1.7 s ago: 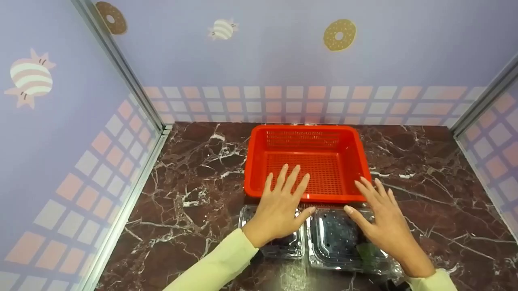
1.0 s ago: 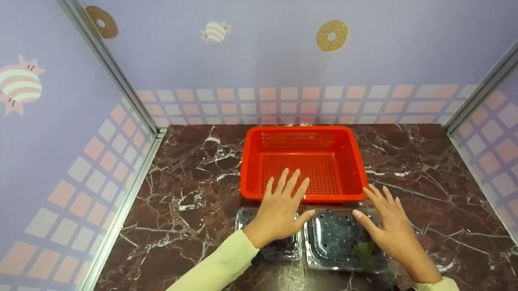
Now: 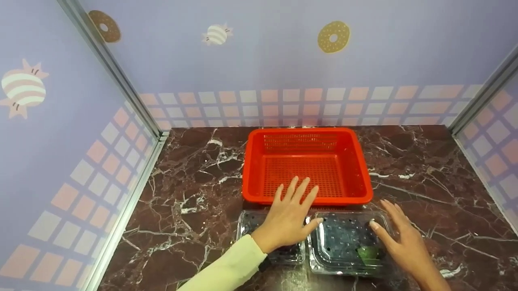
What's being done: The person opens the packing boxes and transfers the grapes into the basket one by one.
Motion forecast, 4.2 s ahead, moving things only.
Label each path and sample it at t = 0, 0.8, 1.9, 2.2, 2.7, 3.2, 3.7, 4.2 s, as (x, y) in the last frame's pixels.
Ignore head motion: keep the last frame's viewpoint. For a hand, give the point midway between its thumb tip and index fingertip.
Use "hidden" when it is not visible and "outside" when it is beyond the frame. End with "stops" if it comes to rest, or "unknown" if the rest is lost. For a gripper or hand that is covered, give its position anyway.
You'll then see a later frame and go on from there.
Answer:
right hand: (373, 207) (380, 213) (381, 223) (380, 225) (378, 231) (378, 239) (379, 244) (377, 246)

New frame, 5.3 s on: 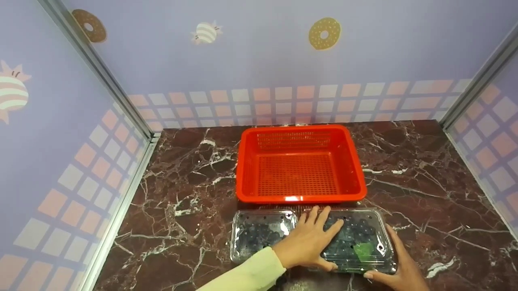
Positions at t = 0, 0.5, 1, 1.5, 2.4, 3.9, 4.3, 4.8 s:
left hand: (338, 241) (337, 240) (337, 238) (337, 234) (336, 227) (331, 204) (330, 200) (327, 197)
right hand: (374, 246) (374, 244) (378, 242) (383, 237) (385, 243) (382, 243) (383, 244) (385, 248)

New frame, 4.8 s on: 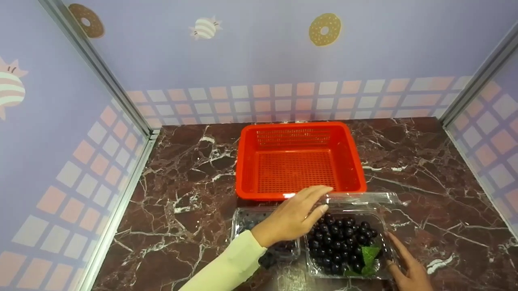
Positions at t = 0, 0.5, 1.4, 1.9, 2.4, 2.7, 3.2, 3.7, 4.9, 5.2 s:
left hand: (327, 194) (325, 190) (327, 189) (330, 194) (334, 199) (335, 203) (339, 211) (341, 217) (347, 230) (348, 230)

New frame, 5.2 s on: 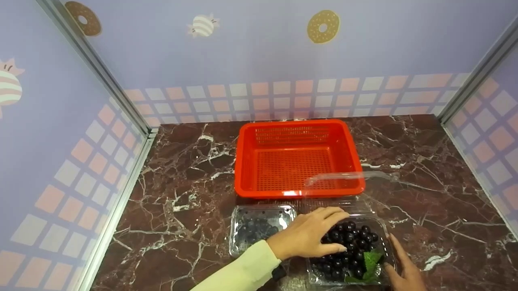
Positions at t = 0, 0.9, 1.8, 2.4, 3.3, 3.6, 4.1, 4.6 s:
left hand: (346, 227) (346, 231) (349, 238) (351, 242) (350, 244) stops

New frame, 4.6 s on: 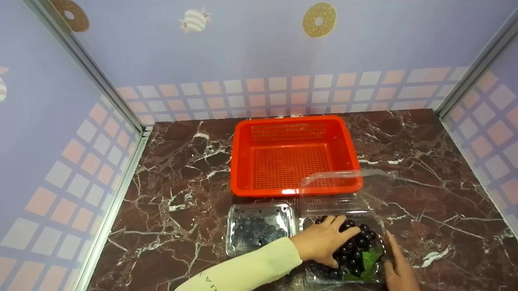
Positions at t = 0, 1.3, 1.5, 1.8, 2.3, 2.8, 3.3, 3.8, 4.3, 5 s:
bunch of dark grapes with green leaf: (344, 249) (344, 250) (344, 250) (344, 249) (345, 249) (346, 248) (346, 246) (349, 243) (352, 240) (356, 234)
left hand: (347, 245) (342, 237) (343, 238) (342, 238) (341, 236) (340, 235) (340, 233) (342, 230) (343, 227) (344, 224)

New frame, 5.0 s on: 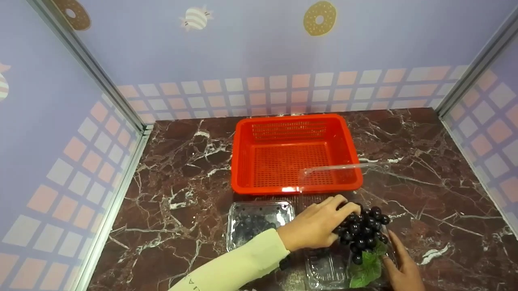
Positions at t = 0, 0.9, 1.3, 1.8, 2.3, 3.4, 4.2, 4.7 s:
bunch of dark grapes with green leaf: (356, 231) (357, 228) (356, 226) (355, 226) (355, 224) (348, 221) (340, 219) (338, 220)
left hand: (344, 222) (342, 217) (342, 217) (340, 214) (339, 213) (328, 211) (320, 210) (319, 211)
right hand: (381, 239) (383, 242) (385, 243) (388, 243) (395, 237) (383, 229) (376, 227) (372, 227)

